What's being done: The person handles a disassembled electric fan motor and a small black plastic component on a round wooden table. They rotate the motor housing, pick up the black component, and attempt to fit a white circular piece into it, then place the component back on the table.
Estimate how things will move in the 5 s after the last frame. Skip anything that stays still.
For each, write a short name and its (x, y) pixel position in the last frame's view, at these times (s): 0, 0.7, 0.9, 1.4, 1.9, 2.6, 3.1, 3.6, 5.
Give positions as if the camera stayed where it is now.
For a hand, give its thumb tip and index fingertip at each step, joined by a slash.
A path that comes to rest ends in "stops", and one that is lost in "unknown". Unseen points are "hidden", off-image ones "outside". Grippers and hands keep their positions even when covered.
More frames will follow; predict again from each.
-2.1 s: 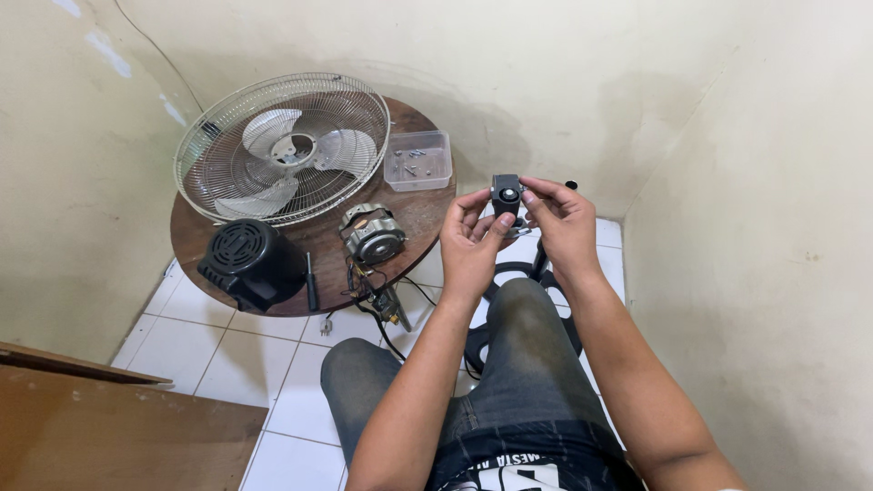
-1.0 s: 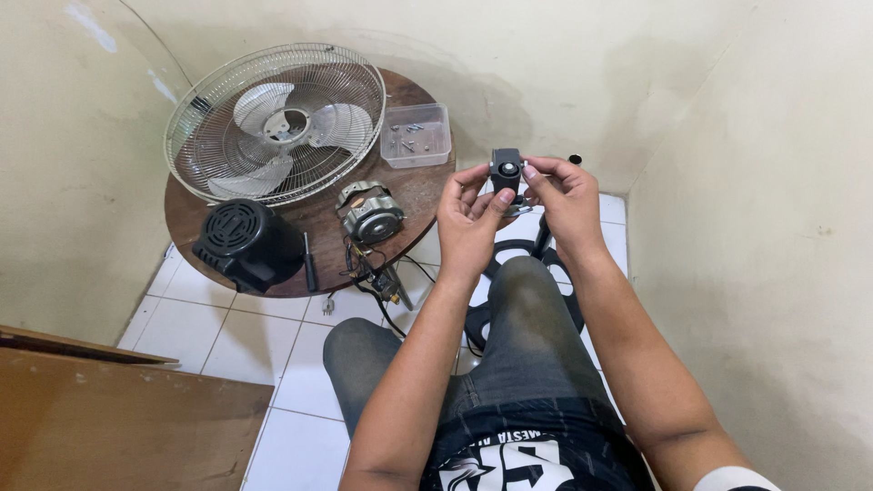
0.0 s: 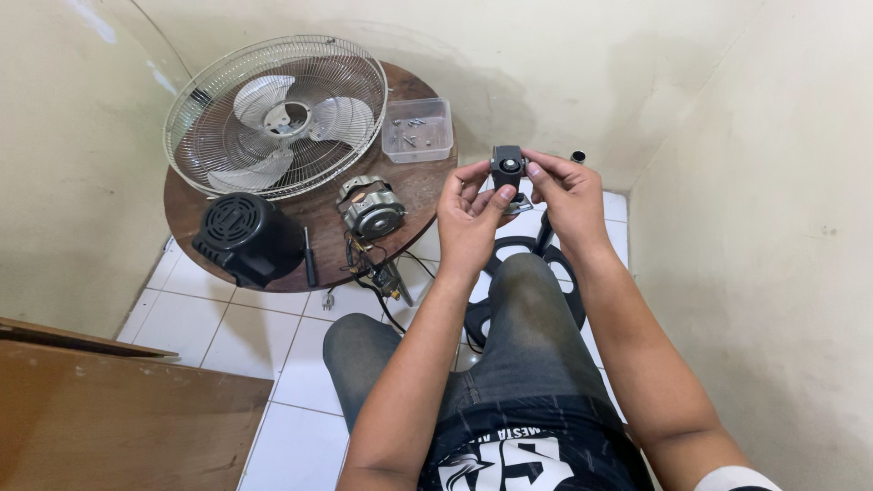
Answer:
small black plastic component with metal bracket: (507, 166) (499, 168) (490, 171) (466, 176) (464, 177) (468, 176) (472, 176) stops
left hand: (508, 188)/(489, 164) (501, 191)/(482, 167) (493, 191)/(472, 169) (468, 197)/(449, 176) (468, 198)/(449, 177) (473, 196)/(453, 176) (476, 196)/(456, 175) stops
right hand: (529, 169)/(522, 152) (518, 168)/(513, 156) (512, 168)/(504, 154) (488, 177)/(480, 161) (489, 174)/(479, 160) (491, 181)/(486, 153) (497, 172)/(488, 149) (498, 177)/(480, 152) (496, 175)/(483, 154)

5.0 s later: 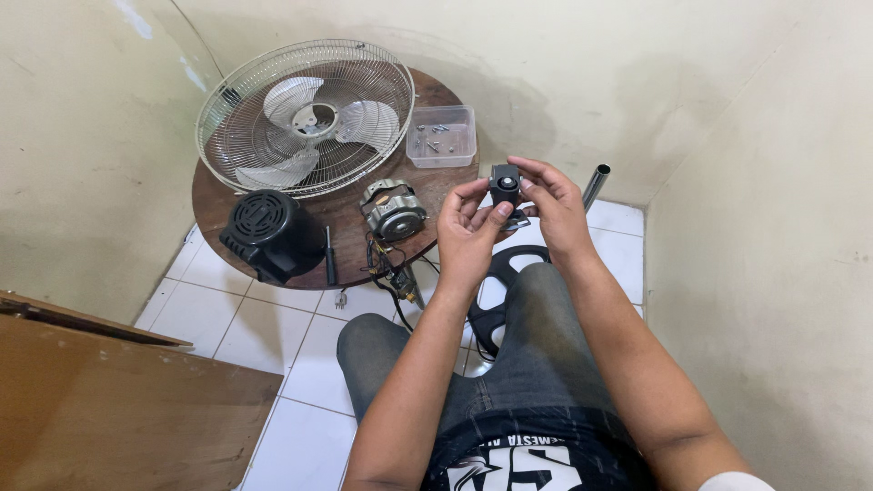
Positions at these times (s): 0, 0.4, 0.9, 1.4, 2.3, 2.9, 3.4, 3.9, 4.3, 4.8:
small black plastic component with metal bracket: (505, 184) (506, 184) (507, 184) (506, 184) (500, 182) (506, 183) (498, 179) (491, 178) (491, 181) (479, 188)
left hand: (506, 204)/(488, 182) (507, 204)/(489, 183) (509, 205)/(490, 183) (508, 205)/(490, 182) (505, 203)/(484, 179) (508, 207)/(489, 176) (502, 202)/(483, 172) (495, 201)/(476, 173) (494, 203)/(473, 175) (481, 211)/(462, 183)
right hand: (524, 183)/(511, 162) (525, 183)/(512, 161) (532, 174)/(512, 162) (527, 180)/(512, 161) (523, 172)/(517, 172) (527, 170)/(521, 177) (523, 174)/(517, 177) (515, 197)/(512, 172) (508, 185)/(508, 173) (499, 188)/(497, 180)

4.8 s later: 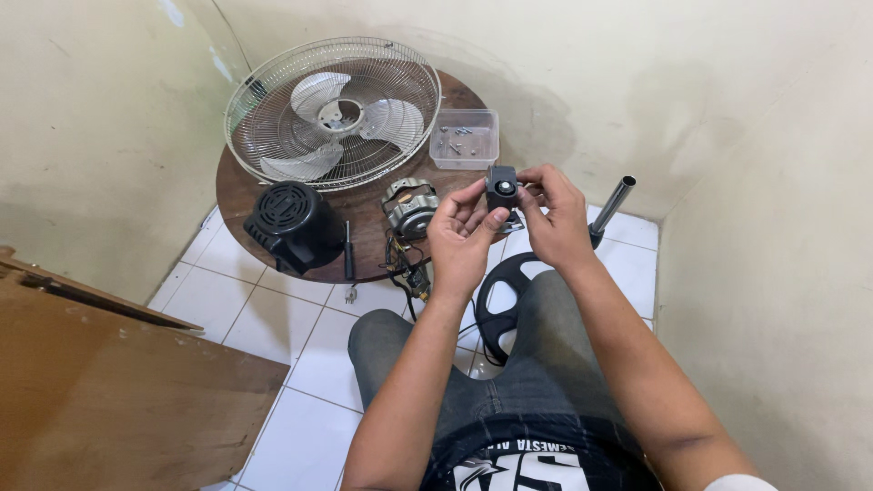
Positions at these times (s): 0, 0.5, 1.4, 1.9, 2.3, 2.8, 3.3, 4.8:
small black plastic component with metal bracket: (502, 188) (485, 206) (489, 212) (471, 222) (416, 214) (364, 182) (378, 178) (384, 190)
left hand: (502, 211)/(484, 183) (488, 228)/(470, 200) (490, 238)/(473, 206) (478, 247)/(443, 202) (432, 238)/(407, 188) (382, 187)/(346, 170) (394, 173)/(361, 175) (398, 195)/(381, 180)
right hand: (522, 190)/(521, 182) (503, 205)/(503, 200) (507, 203)/(499, 211) (485, 207)/(472, 212) (454, 198)/(445, 192) (425, 228)/(404, 171) (422, 233)/(409, 182) (422, 231)/(406, 180)

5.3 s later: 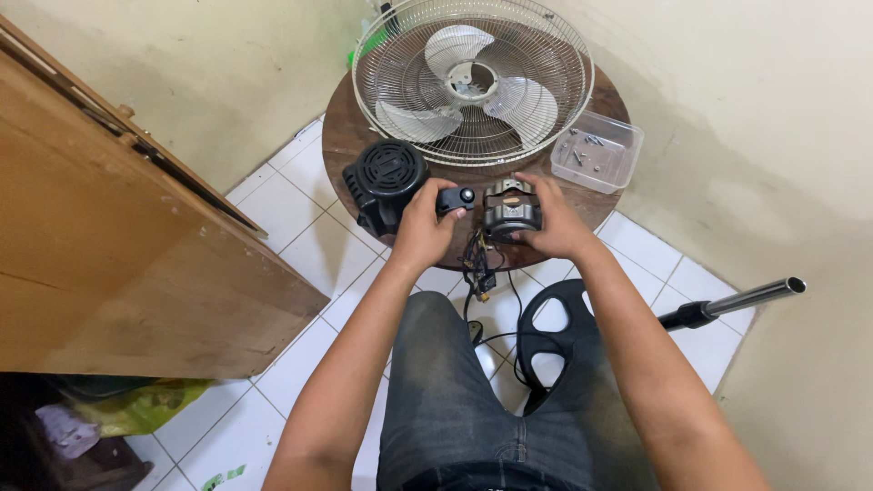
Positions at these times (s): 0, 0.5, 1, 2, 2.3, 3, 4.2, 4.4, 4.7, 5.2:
small black plastic component with metal bracket: (456, 200) (459, 218) (456, 221) (464, 213) stops
clear plastic screw container: (596, 151) (596, 151) (596, 151) (596, 151) (596, 151) (596, 166) (588, 184) stops
left hand: (462, 213)/(451, 189) (462, 226)/(454, 208) (456, 234)/(450, 203) (465, 232)/(452, 208) (489, 202)/(482, 189) (581, 232)/(582, 219) (590, 247)/(590, 243) (586, 245)/(585, 242) (583, 239)/(582, 236) (563, 207)/(560, 202)
right hand: (517, 238)/(517, 174) (512, 237)/(521, 175) (505, 234)/(521, 175) (513, 217)/(528, 176) (576, 198)/(581, 175) (613, 211)/(604, 202) (581, 200)/(573, 193) (580, 198)/(574, 194) (585, 196)/(582, 188) (588, 181)/(576, 171)

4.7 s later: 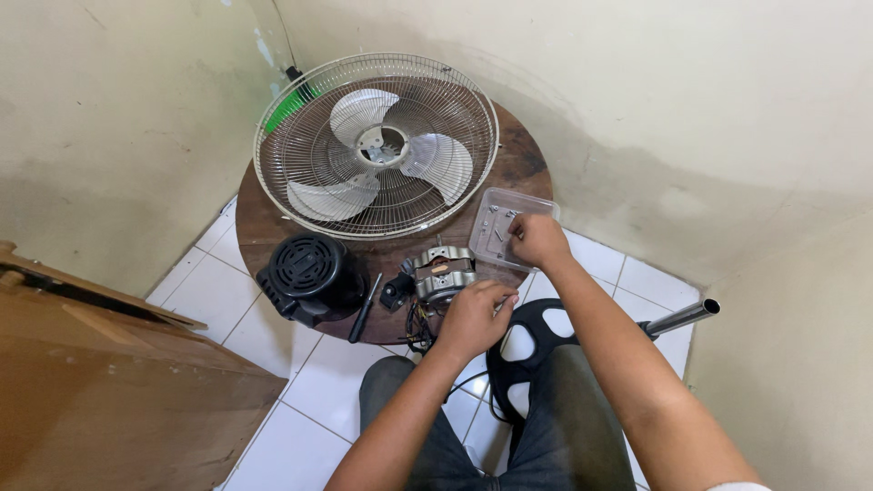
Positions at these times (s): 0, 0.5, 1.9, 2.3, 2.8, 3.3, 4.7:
black-handled screwdriver: (364, 310) (364, 310) (368, 311) (376, 335) (392, 357) (396, 356) (500, 283)
left hand: (514, 299)/(513, 295) (485, 275)/(482, 270) (371, 334)/(358, 308) (375, 359)/(364, 318) (391, 386)/(389, 329) (399, 369)/(394, 321) (510, 283)/(498, 254)
right hand: (516, 239)/(512, 231) (514, 227)/(500, 219) (419, 285)/(409, 276) (421, 292)/(407, 292) (426, 299)/(412, 304) (416, 311)/(412, 323) (521, 247)/(515, 243)

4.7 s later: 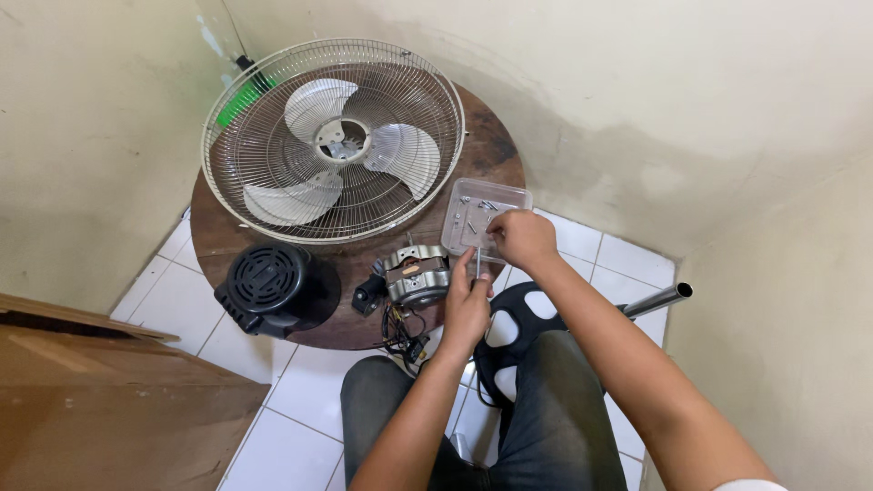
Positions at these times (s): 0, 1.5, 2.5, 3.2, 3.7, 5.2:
small black plastic component with metal bracket: (370, 293) (370, 293) (370, 293) (370, 298) (370, 302) (416, 256)
black-handled screwdriver: (477, 276) (462, 277) (347, 384) (345, 360) (333, 354) (370, 344)
small metal screw: hidden (486, 220) (385, 295) (366, 293) hidden hidden
left hand: (488, 276)/(473, 246) (471, 281)/(457, 226) (355, 385)/(334, 337) (351, 363)/(340, 322) (338, 352)/(323, 314) (376, 348)/(370, 305)
right hand: (497, 237)/(491, 233) (498, 221)/(491, 214) (394, 290)/(383, 294) (374, 299)/(371, 302) (382, 307)/(376, 299) (421, 281)/(415, 249)

